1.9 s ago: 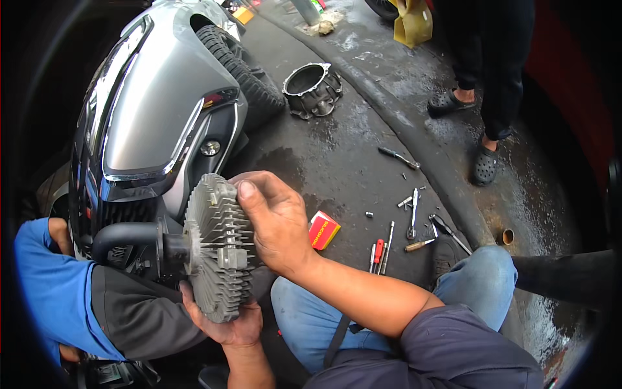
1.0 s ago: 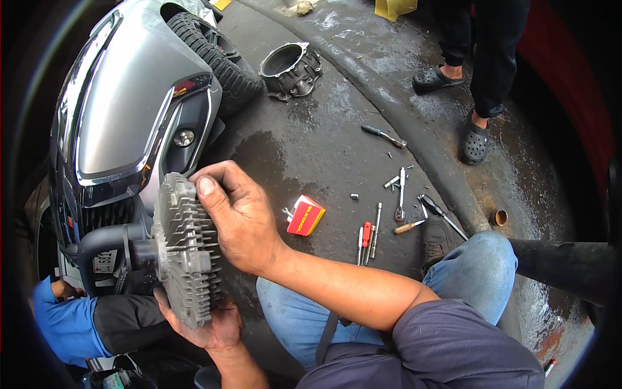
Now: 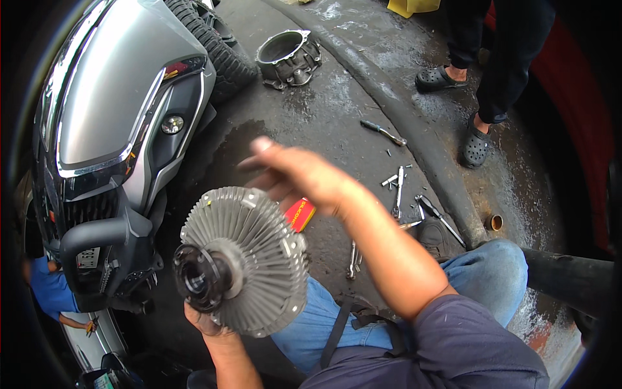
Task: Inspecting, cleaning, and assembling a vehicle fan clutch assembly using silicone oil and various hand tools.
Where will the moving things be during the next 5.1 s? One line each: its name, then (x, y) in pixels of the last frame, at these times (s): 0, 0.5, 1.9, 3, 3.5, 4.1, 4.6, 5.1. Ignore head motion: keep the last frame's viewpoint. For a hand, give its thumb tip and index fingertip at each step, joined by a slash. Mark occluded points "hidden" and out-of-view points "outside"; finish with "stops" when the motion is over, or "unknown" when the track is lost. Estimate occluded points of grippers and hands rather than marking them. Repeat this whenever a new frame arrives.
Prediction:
finned metal fan clutch: (243, 263) (233, 217) (157, 186) (161, 187) (163, 186) (165, 188) (166, 194) (172, 190)
left hand: (186, 300)/(198, 262) (182, 248)/(199, 215) (135, 231)/(150, 193) (141, 236)/(152, 197) (142, 234)/(153, 195) (145, 239)/(157, 197) (146, 243)/(157, 202) (149, 241)/(160, 201)
right hand: (259, 145)/(250, 170) (422, 214)/(421, 207) (208, 211)/(206, 193) (224, 204)/(216, 198) (228, 194)/(222, 193) (229, 203)/(227, 200) (228, 201)/(227, 201) (235, 202)/(233, 192)

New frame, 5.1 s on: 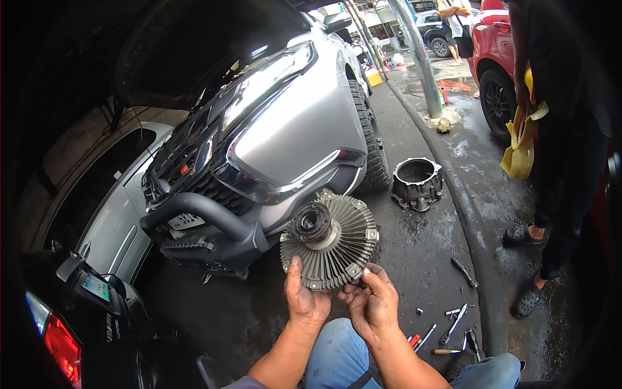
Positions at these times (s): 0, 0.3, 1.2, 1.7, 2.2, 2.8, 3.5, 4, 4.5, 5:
finned metal fan clutch: (329, 240) (328, 241) (321, 246) (316, 253) (310, 254) (294, 257) (297, 255) (266, 244) stops
wooden-handled screwdriver: (447, 351) (447, 351) (447, 351) (447, 351) (445, 351) (448, 360) (445, 336) (334, 283) (325, 289) (323, 292)
left hand: (294, 257)/(311, 240) (294, 256)/(311, 241) (279, 256)/(309, 243) (279, 266)/(297, 252) (272, 262)/(290, 252) (258, 269)/(279, 256) (260, 267)/(282, 255) (232, 257)/(251, 246) stops
right hand: (367, 268)/(364, 263) (368, 265)/(364, 263) (351, 270)/(344, 267) (389, 265)/(385, 269) (428, 349)/(440, 354) (433, 354)/(448, 354) (435, 331)/(441, 339) (347, 290)/(354, 280) (335, 297)/(343, 285) (342, 298)/(341, 286)

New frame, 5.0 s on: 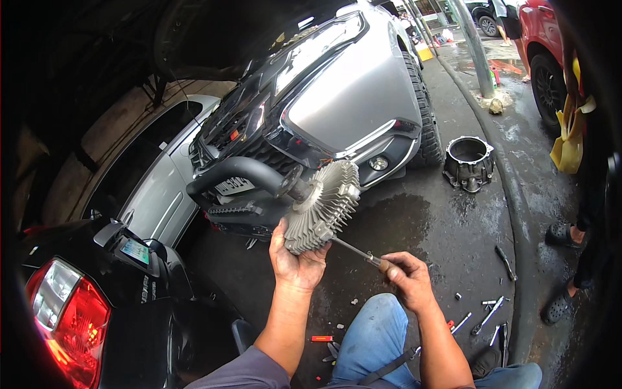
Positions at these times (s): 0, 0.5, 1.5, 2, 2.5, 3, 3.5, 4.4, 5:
finned metal fan clutch: (322, 206) (329, 209) (333, 210) (339, 212) (344, 215) (336, 212) (342, 210) (295, 225) (277, 257)
wooden-handled screwdriver: (374, 261) (376, 267) (371, 278) (375, 278) (377, 277) (380, 273) (385, 273) (469, 222) (469, 222)
right hand: (389, 271)/(389, 258) (407, 263)/(391, 260) (394, 271)/(378, 275) (389, 286)/(378, 273) (382, 286)/(379, 276) (375, 278)/(382, 268) (379, 279)/(388, 278) (419, 235)/(422, 214) (416, 239)/(422, 217)

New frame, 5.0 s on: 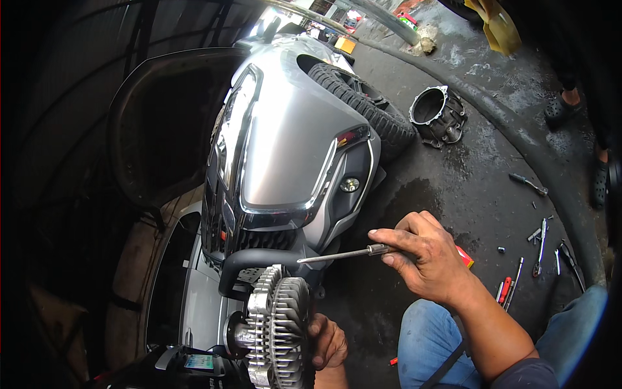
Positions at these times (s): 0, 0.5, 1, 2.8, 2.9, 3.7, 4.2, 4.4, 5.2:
finned metal fan clutch: (275, 331) (285, 335) (296, 331) (369, 290) (370, 290) (370, 294) (364, 294) (359, 298) (379, 293)
wooden-handled screwdriver: (373, 250) (368, 258) (369, 253) (415, 241) (416, 242) (413, 247) (399, 242) (391, 245) (450, 221)
left hand: (287, 334)/(301, 318) (299, 334)/(312, 321) (310, 328)/(320, 314) (325, 303)/(349, 277) (325, 303)/(348, 277) (323, 304)/(347, 279) (324, 304)/(347, 285) (319, 312)/(349, 287) (341, 301)/(359, 284)
right hand: (389, 256)/(379, 235) (384, 263)/(373, 243) (414, 229)/(402, 226) (434, 224)/(422, 222) (433, 226)/(421, 223) (417, 247)/(414, 247) (398, 248)/(407, 241) (394, 250)/(404, 247) (428, 249)/(422, 219)

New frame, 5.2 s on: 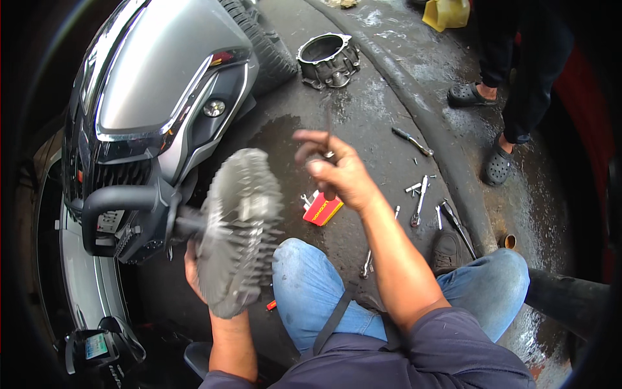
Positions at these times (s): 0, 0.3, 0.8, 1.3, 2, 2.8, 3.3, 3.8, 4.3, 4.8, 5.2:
finned metal fan clutch: (238, 231) (313, 206) (377, 191) (381, 208) (378, 212) (381, 209) (381, 209) (375, 204) (371, 206) (381, 207) (383, 205)
wooden-handled screwdriver: (328, 146) (358, 146) (404, 221) (402, 242) stops
long black-handled screwdriver: (458, 225) (458, 225) (458, 225) (458, 225) (458, 225) (458, 225) (458, 225) (458, 225) (458, 225) (447, 211) (456, 216)
left hand: (195, 245)/(214, 222) (266, 198)/(303, 183) (347, 178)/(353, 186) (353, 195)/(361, 207) (343, 213)/(350, 221) (356, 216)/(356, 220) (355, 215)/(355, 219) (365, 182)/(362, 180) (360, 214)/(358, 216) (364, 224)/(361, 225) (366, 224)/(359, 220)
right hand: (298, 177)/(291, 144) (374, 169)/(332, 132) (409, 183)/(403, 198) (439, 213)/(446, 213) (447, 198)/(451, 194) (402, 188)/(404, 184) (438, 188)/(440, 180) (379, 168)/(379, 166) (376, 195)/(374, 192) (456, 214)/(462, 203) (458, 202)/(461, 184)

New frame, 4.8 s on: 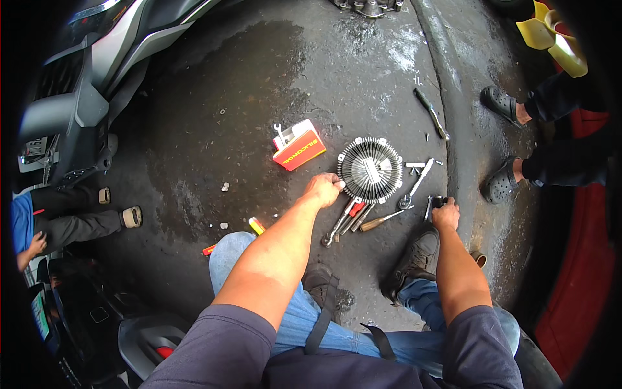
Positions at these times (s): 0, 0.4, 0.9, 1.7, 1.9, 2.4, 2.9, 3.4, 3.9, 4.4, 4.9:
finned metal fan clutch: (369, 170) (374, 169) (374, 169) (370, 167) (372, 167) (371, 161) (359, 176) (360, 185) stops
long black-handled screwdriver: (439, 206) (451, 219) (343, 166) (318, 189) (319, 191) (306, 202) (288, 213) (280, 233) (288, 233) (277, 243) (284, 230)
left hand: (344, 183)/(338, 181) (347, 183)/(340, 176) (347, 182)/(344, 175) (347, 181)/(348, 175) (347, 181)/(348, 174) (349, 181)/(348, 172) (351, 177)/(350, 164) (352, 178)/(349, 158) stops
right hand: (441, 209)/(449, 200) (449, 199)/(459, 184) (387, 150)/(394, 122) (364, 179)/(360, 163) (366, 180)/(362, 163) (355, 194)/(353, 174) (343, 176)/(352, 158) (343, 179)/(350, 159) (347, 180)/(359, 157) (347, 177)/(344, 159) (347, 180)/(349, 162)

